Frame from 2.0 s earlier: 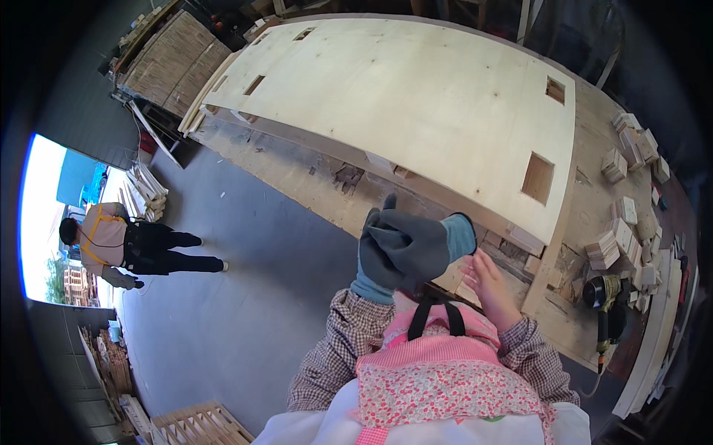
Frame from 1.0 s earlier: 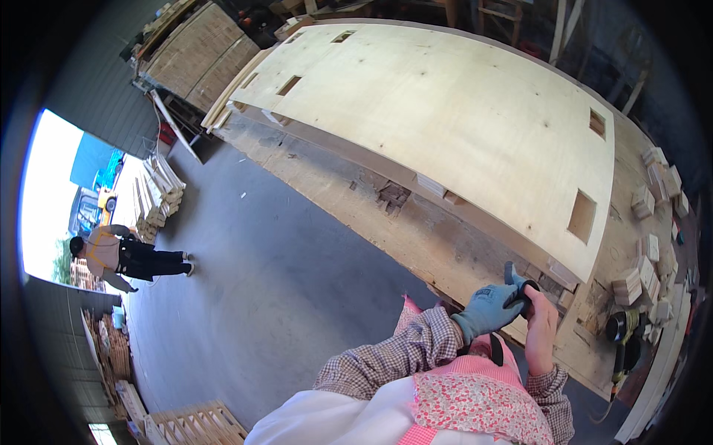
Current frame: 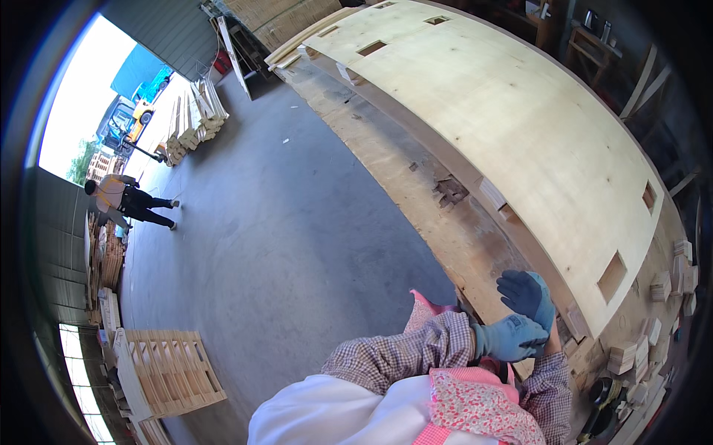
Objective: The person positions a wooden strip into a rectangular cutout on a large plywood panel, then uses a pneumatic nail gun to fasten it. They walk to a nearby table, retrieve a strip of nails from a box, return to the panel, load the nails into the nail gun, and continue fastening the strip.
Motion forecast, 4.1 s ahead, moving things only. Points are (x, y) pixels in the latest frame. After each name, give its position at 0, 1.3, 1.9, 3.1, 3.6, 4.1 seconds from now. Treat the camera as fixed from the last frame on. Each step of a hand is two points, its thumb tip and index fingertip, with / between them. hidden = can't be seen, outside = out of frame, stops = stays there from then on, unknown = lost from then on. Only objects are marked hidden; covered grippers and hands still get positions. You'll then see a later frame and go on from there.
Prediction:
left hand: (536, 353)/(533, 344) (567, 343)/(591, 314) (566, 318)/(599, 291) stops
right hand: (529, 273)/(508, 270) (594, 372)/(596, 363) (570, 337)/(597, 324) (569, 326)/(594, 306) stops

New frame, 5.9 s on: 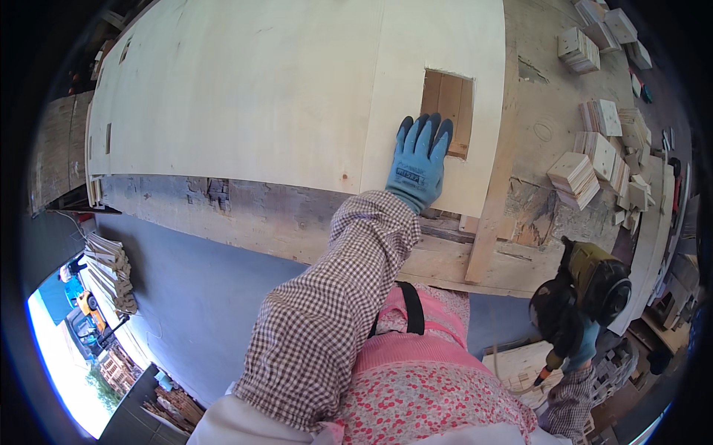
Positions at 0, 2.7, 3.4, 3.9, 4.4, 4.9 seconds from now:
yellow-green pneumatic nail gun: (582, 291) (521, 259) (381, 263) (199, 264) (141, 221) (101, 230)
left hand: (438, 163)/(445, 124) (282, 322)/(280, 317) (294, 339)/(296, 333) (249, 343)/(253, 339) (216, 319)/(224, 315) (197, 295)/(203, 292)
right hand: (568, 315)/(572, 303) (528, 272)/(522, 282) (401, 284)/(401, 290) (204, 274)/(205, 261) (145, 230)/(145, 219) (106, 240)/(110, 238)

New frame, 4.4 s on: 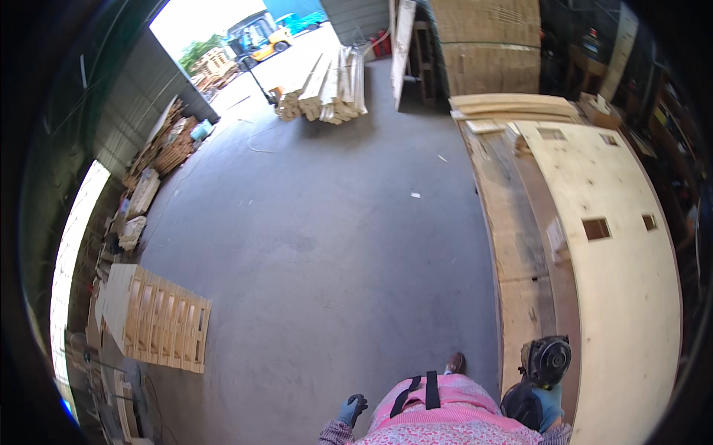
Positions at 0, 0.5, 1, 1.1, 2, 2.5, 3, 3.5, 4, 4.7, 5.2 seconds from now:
yellow-green pneumatic nail gun: (539, 376) (519, 240) (579, 213) (599, 223) (586, 184) stops
left hand: (362, 394)/(363, 394) (373, 339)/(376, 343) (392, 196)/(393, 197) (412, 187)/(414, 189) (503, 150)/(516, 136) (506, 152)/(524, 144) (506, 154)/(529, 149) (507, 155)/(530, 147) (508, 158)/(529, 150) (520, 132)/(524, 141) (529, 138)/(527, 141)
right hand: (532, 388)/(537, 374) (498, 241)/(494, 243) (575, 212)/(577, 214) (592, 224)/(596, 225) (534, 158)/(551, 148) (521, 144)/(541, 148) (517, 150)/(538, 144) (520, 151)/(536, 146) (520, 152)/(536, 147) (518, 153)/(536, 149) (523, 144)/(548, 138)

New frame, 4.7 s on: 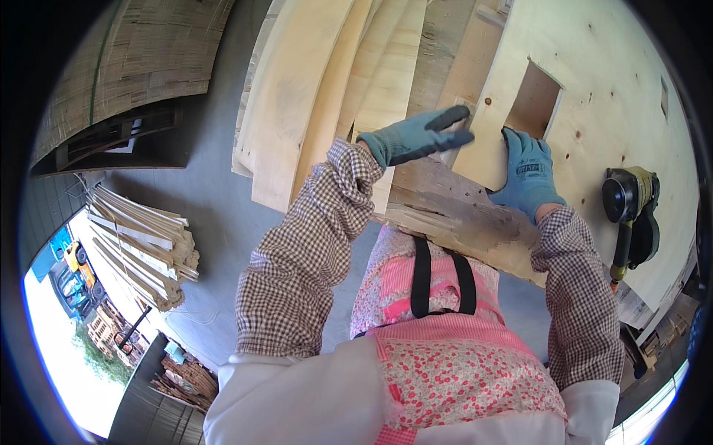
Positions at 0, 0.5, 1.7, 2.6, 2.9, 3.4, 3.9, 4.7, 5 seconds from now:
yellow-green pneumatic nail gun: (632, 208) (632, 208) (609, 268) (565, 274) (548, 246) (624, 210) (637, 191) stops
left hand: (464, 140)/(458, 114) (471, 111)/(456, 102) (477, 110)/(468, 104) (477, 112)/(468, 98) (477, 112)/(468, 97) (473, 113)/(465, 99) (462, 108)/(456, 98) (494, 248)/(499, 214) (498, 311)/(491, 300)
right hand: (496, 191)/(508, 130) (510, 192)/(557, 148) (615, 307)/(609, 300) (551, 323)/(547, 306) (520, 301)/(527, 289) (633, 245)/(625, 227) (603, 277)/(612, 265) (387, 342)/(385, 338) (402, 364)/(400, 359)

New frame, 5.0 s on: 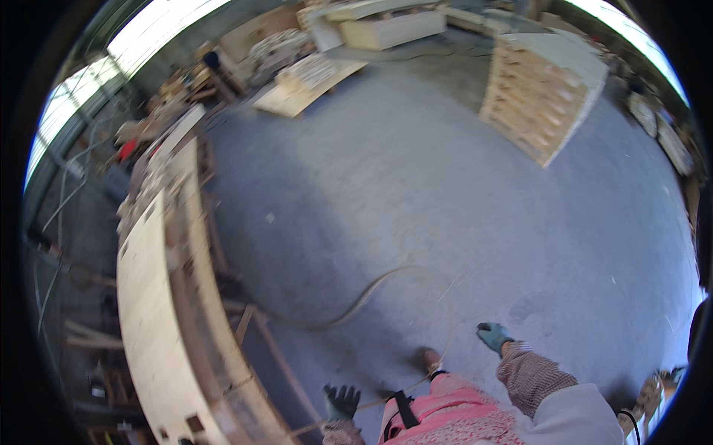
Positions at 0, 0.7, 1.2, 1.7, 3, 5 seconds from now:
left hand: (323, 388)/(332, 386) (309, 269)/(314, 269) (293, 254)/(298, 257) (281, 255)/(285, 257) (222, 175)/(227, 175) (199, 97)/(198, 99)
right hand: (478, 332)/(480, 328) (453, 289)/(456, 293) (425, 234)/(431, 240) (383, 164)/(384, 165) (277, 116)/(279, 118) (227, 85)/(228, 86)

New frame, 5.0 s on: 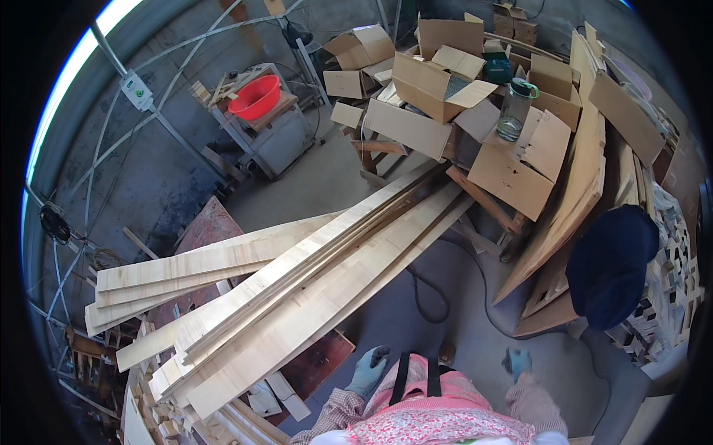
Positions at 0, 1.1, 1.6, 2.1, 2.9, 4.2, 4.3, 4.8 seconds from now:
clear water bottle with green strap: (515, 110) hidden hidden (371, 136) hidden (512, 191) (519, 201) (529, 210)
left hand: (386, 357)/(385, 347) (392, 324)/(388, 320) (395, 361)/(391, 358) (344, 357)/(337, 360) (286, 354)/(285, 351) (421, 250)/(418, 246) (444, 228)/(442, 216) (524, 156)/(527, 155)

